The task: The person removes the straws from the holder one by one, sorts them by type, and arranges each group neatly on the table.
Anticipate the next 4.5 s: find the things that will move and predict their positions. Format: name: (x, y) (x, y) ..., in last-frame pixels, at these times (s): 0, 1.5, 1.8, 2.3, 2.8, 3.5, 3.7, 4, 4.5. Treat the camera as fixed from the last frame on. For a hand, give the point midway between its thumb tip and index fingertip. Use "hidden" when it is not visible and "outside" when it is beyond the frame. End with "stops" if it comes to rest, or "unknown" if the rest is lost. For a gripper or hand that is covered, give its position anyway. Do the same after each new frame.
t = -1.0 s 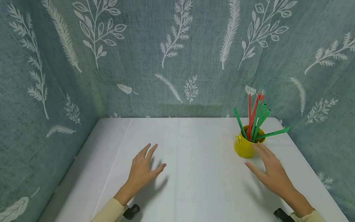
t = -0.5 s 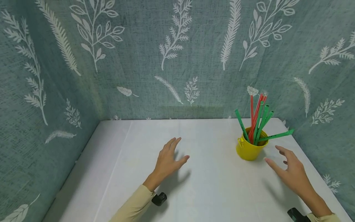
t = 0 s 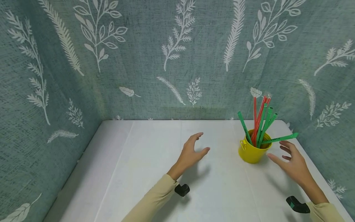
green wrapped straw: (245, 128) (245, 128) (245, 129) (244, 125) (238, 125) (226, 130) (228, 136) (230, 141) (227, 144)
left hand: (202, 139) (240, 126) (241, 126) (238, 117) (230, 115) (219, 114) (222, 118) (226, 125) (223, 128)
right hand: (270, 145) (256, 137) stops

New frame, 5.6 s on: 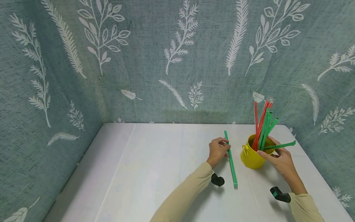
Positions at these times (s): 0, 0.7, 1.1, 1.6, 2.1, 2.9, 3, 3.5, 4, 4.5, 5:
green wrapped straw: (231, 159) (231, 158) (239, 162) stops
green wrapped straw: (277, 147) (277, 147) (277, 147) (277, 147) (277, 147) (277, 147) (277, 147) (279, 146) (281, 145) (278, 137) (269, 131)
left hand: (225, 143) (226, 147) (224, 144) (229, 137) (241, 137) (260, 135) (262, 136) (273, 143) (276, 145) (276, 134) (265, 121)

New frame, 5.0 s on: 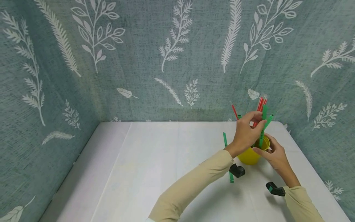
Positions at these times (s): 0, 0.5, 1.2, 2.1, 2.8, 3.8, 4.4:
green wrapped straw: (263, 128) (255, 122) (242, 118) (229, 127) (223, 137) (220, 149) (220, 153)
left hand: (259, 117) (247, 110) (232, 105) (219, 110) (215, 118) (214, 130) (214, 135)

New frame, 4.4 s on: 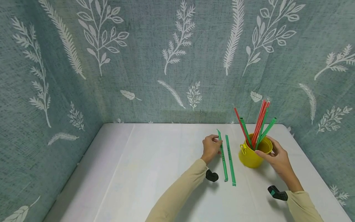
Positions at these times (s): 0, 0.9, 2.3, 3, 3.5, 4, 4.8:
left hand: (216, 138) (215, 142) (221, 132) (233, 129) (239, 126) stops

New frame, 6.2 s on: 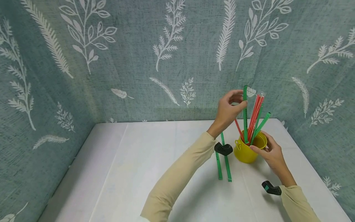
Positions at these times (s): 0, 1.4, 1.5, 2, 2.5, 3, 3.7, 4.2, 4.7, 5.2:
green wrapped straw: (245, 115) (227, 106) (223, 108) (213, 115) (210, 124) (208, 131) (206, 141) (208, 149) (209, 152) (207, 155)
left hand: (240, 98) (217, 84) (213, 85) (204, 92) (200, 101) (199, 109) (200, 119) (203, 127) (204, 131) (201, 134)

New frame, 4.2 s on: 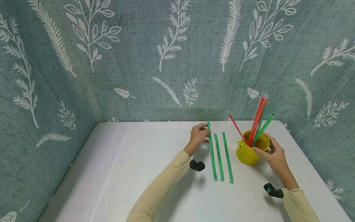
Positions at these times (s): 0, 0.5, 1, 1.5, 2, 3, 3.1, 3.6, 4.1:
left hand: (205, 127) (206, 131) (203, 135) (203, 138) (206, 134) (240, 133) (243, 132) (254, 126) (255, 125)

